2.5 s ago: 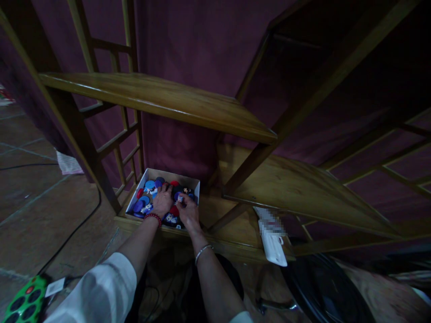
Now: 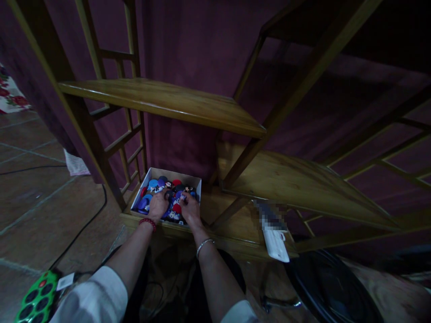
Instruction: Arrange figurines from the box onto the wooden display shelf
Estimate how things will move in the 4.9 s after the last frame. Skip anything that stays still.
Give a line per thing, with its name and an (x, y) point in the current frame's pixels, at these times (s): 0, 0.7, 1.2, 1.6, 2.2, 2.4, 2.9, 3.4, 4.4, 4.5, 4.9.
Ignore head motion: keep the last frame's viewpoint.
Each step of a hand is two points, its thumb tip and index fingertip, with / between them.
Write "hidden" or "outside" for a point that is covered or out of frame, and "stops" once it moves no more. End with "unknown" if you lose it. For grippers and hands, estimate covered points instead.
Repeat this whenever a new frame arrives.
left hand: (167, 195)/(169, 191) (171, 203)/(175, 195) (174, 203)/(176, 196) stops

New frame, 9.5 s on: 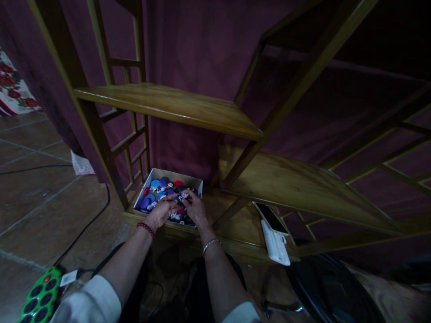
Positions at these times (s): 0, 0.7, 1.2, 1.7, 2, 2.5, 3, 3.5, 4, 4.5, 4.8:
small white figurine on a dark base: (184, 196) (181, 198) (181, 206) (199, 227) (220, 226) (275, 235) (301, 217) (300, 213) (300, 202) stops
left hand: (178, 202)/(179, 195) (177, 201)/(176, 199) (179, 212)/(177, 207) (193, 230)/(194, 224) (215, 233)/(216, 225) (264, 238)/(272, 229) (305, 239)/(310, 223) (301, 230)/(306, 214) (304, 220)/(308, 204) (299, 214)/(301, 198) (302, 212)/(305, 199)
right hand: (183, 200)/(180, 194) (182, 202)/(180, 195) (184, 212)/(181, 203) (202, 232)/(198, 221) (224, 233)/(219, 220) (283, 242)/(275, 225) (307, 226)/(296, 211) (306, 220)/(296, 208) (304, 210)/(295, 197) (303, 206)/(292, 195) (306, 204)/(296, 194)

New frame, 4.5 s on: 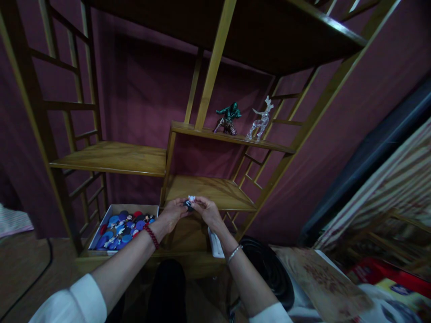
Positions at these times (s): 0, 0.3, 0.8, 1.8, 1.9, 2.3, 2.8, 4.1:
small white figurine on a dark base: (191, 202) (191, 201) (194, 195) (195, 184) (195, 183) (192, 180) (188, 178) (185, 177)
left hand: (189, 209)/(189, 201) (191, 208)/(191, 200) (193, 202)/(189, 197) (190, 196)/(192, 187) (191, 195)/(193, 187) (190, 191)/(192, 183) (186, 189)/(187, 182) (185, 189)/(185, 182)
right hand: (191, 204)/(190, 200) (192, 203)/(191, 199) (194, 198)/(193, 194) (195, 185)/(195, 183) (194, 184)/(195, 182) (192, 180)/(192, 179) (187, 179)/(187, 178) (185, 179)/(184, 176)

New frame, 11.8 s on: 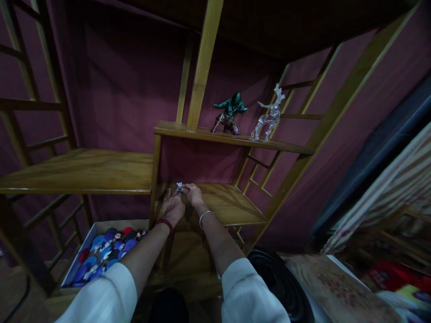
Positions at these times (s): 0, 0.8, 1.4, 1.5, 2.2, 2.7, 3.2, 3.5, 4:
right hand: (182, 190)/(180, 188) (185, 197)/(181, 193) (182, 213)/(177, 209) (181, 216)/(175, 212) (148, 255)/(139, 251) (128, 268)/(118, 266) (118, 267)/(112, 265) (122, 256)/(117, 253) (122, 258)/(120, 254)

